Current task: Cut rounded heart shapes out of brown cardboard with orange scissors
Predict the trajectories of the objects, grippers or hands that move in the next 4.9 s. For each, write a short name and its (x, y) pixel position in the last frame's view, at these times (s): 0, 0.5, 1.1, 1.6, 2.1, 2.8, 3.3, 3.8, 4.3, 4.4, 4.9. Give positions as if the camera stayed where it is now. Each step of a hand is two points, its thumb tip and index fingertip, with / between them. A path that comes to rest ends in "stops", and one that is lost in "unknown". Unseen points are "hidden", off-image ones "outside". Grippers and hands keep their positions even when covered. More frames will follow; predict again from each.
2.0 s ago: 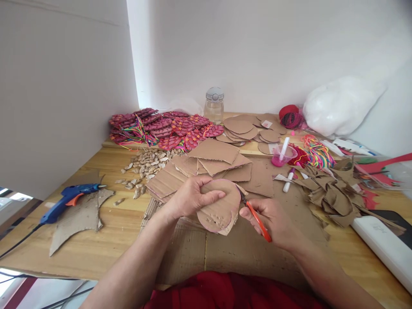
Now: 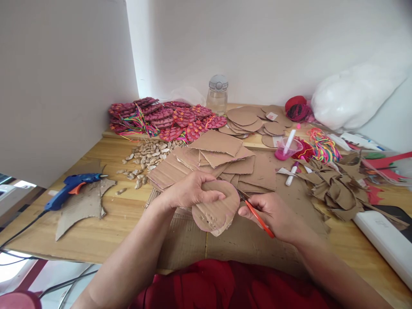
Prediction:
orange-handled scissors: (256, 214) (254, 212) (254, 202) (246, 219) (296, 207) (266, 207) (265, 205) (266, 205) (269, 210) stops
brown cardboard heart cutout: (216, 206) (216, 207) (220, 201) (220, 192) (224, 205) (226, 215) (225, 215) (224, 212) (224, 216) stops
left hand: (226, 197)/(222, 195) (226, 199)/(222, 198) (227, 194)/(223, 188) (224, 184)/(225, 161) (232, 200)/(230, 186) (234, 212)/(241, 194) (235, 211)/(241, 196) (233, 207)/(239, 192) (234, 213)/(239, 199) (234, 212)/(239, 200) (235, 213)/(240, 203)
right hand: (237, 210)/(258, 219) (235, 211)/(261, 216) (237, 201)/(247, 205) (238, 218)/(245, 220) (278, 207)/(298, 213) (254, 207)/(280, 211) (256, 205)/(277, 209) (254, 207)/(278, 213) (252, 221)/(280, 213) (252, 223)/(278, 215) (248, 220)/(277, 218)

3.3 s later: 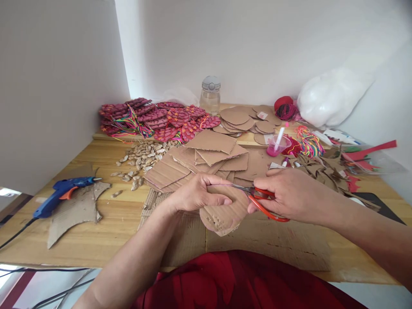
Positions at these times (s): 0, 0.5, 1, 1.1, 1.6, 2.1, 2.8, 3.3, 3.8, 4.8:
orange-handled scissors: (259, 197) (260, 197) (263, 201) (264, 201) (263, 203) (263, 202) (262, 189) (259, 177) (258, 185) (257, 217)
brown cardboard heart cutout: (223, 209) (222, 206) (223, 210) (223, 210) (222, 212) (222, 212) (222, 212) (228, 191) (224, 182) (221, 183)
left hand: (232, 205)/(237, 191) (230, 201)/(236, 187) (232, 206)/(236, 193) (231, 205)/(235, 194) (232, 206)/(236, 197) (232, 206)/(235, 197) (232, 207)/(234, 198) (231, 184)/(231, 178) (223, 169)/(222, 174) (221, 170)/(222, 171)
right hand: (251, 198)/(270, 200) (249, 200)/(271, 204) (249, 212)/(273, 204) (248, 214)/(271, 206) (245, 212)/(270, 208) (246, 210)/(272, 208) (240, 193)/(259, 201) (236, 176)/(249, 186) (237, 177)/(248, 193) (236, 230)/(255, 227)

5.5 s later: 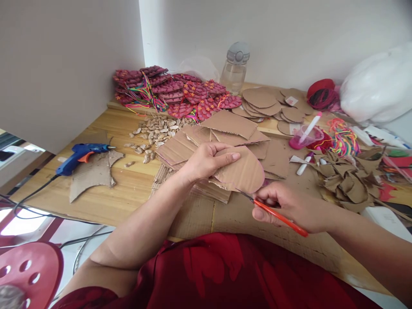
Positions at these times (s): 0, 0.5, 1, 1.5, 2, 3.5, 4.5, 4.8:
right hand: (248, 221)/(273, 216) (248, 221)/(274, 216) (249, 220)/(275, 222) (251, 222)/(278, 225) (252, 223)/(278, 223) (250, 214)/(274, 221) (251, 213)/(274, 221) (250, 208)/(270, 218)

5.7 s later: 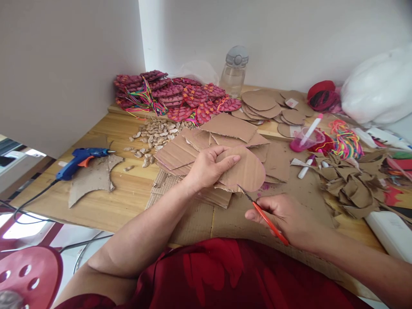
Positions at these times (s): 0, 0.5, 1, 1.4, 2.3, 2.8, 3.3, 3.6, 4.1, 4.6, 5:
orange-handled scissors: (265, 215) (264, 214) (270, 211) (258, 202) (271, 185) (286, 213) (269, 209) stops
brown cardboard heart cutout: (241, 170) (240, 169) (239, 157) (238, 153) (244, 162) (239, 159) (240, 165) (240, 167) (240, 169) stops
left hand: (242, 156)/(239, 156) (242, 157)/(236, 160) (236, 144)/(229, 152) (234, 143)/(226, 148) (250, 167)/(239, 154) (244, 157)/(234, 141) (244, 164)/(239, 147) (244, 165)/(239, 149) (244, 167)/(239, 150) (244, 166)/(237, 151) (244, 169)/(237, 153)
right hand: (242, 212)/(270, 224) (244, 212)/(271, 223) (248, 208)/(268, 218) (240, 199)/(245, 204) (250, 176)/(252, 187) (265, 221)/(271, 222) (249, 221)/(261, 216) (247, 213)/(268, 211) (246, 212)/(267, 214) (246, 211)/(270, 215) (244, 213)/(269, 217)

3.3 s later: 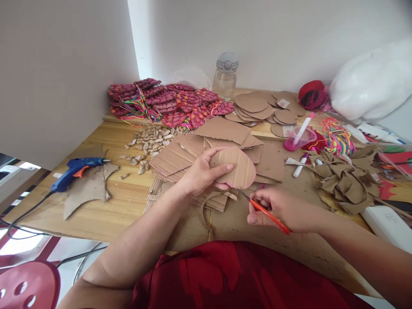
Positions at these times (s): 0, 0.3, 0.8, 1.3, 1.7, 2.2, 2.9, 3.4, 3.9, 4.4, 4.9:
orange-handled scissors: (264, 210) (260, 209) (261, 209) (261, 209) (260, 209) (260, 209) (259, 210) (259, 211) (260, 216) (249, 203) (336, 184)
brown cardboard heart cutout: (233, 168) (233, 169) (233, 171) (233, 172) (234, 174) (233, 174) (233, 171) (232, 172) (230, 166) (220, 153) (222, 148)
left hand: (236, 167)/(231, 150) (236, 168)/(232, 152) (237, 170)/(232, 153) (237, 169)/(230, 154) (237, 172)/(231, 156) (237, 170)/(230, 156) (236, 169)/(229, 155) (236, 169)/(229, 156) (235, 164)/(226, 153) (224, 152)/(216, 141) (224, 151)/(215, 141)
right hand: (245, 224)/(257, 218) (242, 216)/(263, 212) (241, 215)/(263, 215) (241, 213)/(265, 216) (239, 216)/(264, 219) (240, 214)/(265, 217) (239, 210)/(262, 219) (240, 212)/(263, 220) (239, 216)/(263, 222) (232, 200)/(238, 202) (327, 163)/(319, 171)

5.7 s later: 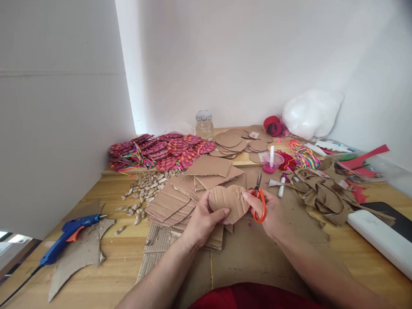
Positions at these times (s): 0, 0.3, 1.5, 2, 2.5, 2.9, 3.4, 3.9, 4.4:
brown cardboard heart cutout: (229, 203) (229, 205) (230, 206) (233, 210) (233, 211) (232, 209) (228, 205) (236, 211) (228, 197)
left hand: (233, 209)/(224, 192) (232, 209)/(224, 193) (233, 213)/(222, 187) (235, 216)/(225, 189) (235, 219)/(227, 190) (235, 216)/(224, 190) (231, 210)/(218, 186) (237, 216)/(226, 189) (223, 198)/(214, 179)
right hand: (243, 194)/(246, 199) (237, 199)/(249, 208) (243, 198)/(244, 192) (241, 201)/(242, 194) (241, 203)/(241, 195) (242, 198)/(241, 195) (241, 197)/(244, 199) (247, 192)/(250, 202) (244, 196)/(247, 201)

